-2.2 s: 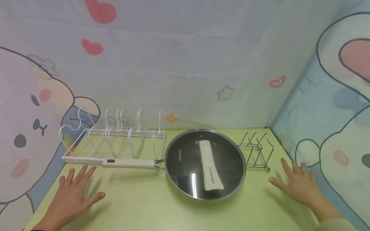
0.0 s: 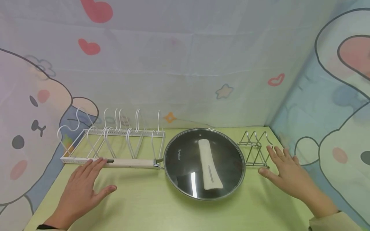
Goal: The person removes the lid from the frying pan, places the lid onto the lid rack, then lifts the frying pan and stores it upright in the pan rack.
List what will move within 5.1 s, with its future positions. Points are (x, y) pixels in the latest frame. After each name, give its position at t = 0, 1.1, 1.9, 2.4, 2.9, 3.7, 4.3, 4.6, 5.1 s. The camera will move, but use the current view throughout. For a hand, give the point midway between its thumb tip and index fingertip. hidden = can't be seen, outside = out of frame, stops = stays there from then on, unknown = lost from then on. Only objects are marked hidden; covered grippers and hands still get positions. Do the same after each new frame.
left hand: (115, 170) (121, 169) (126, 168) (131, 167) (132, 167) (137, 167) (144, 167) (146, 167) (152, 165)
right hand: (257, 154) (248, 154) (243, 154) (239, 154) (237, 155) (233, 156) (228, 154) (223, 154) (213, 154)

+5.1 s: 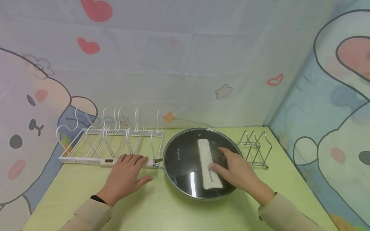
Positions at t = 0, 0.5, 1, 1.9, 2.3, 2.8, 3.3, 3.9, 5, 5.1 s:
right hand: (212, 154) (209, 152) (200, 149) (202, 154) stops

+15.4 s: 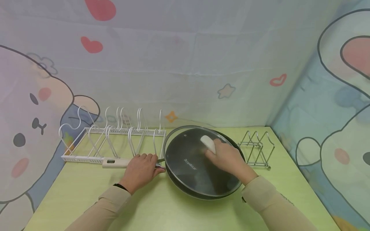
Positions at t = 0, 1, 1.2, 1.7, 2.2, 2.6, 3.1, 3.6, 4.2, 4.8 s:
glass lid with cream handle: (204, 161) (204, 159) (203, 159) (203, 158) (204, 157) (204, 157) (204, 156) (205, 155) (206, 154) (208, 153)

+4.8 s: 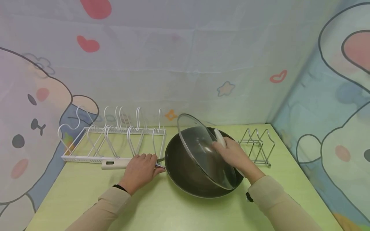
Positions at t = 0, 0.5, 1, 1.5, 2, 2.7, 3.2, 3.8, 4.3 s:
glass lid with cream handle: (208, 151) (208, 150) (210, 148) (211, 147) (212, 146) (215, 144) (216, 143) stops

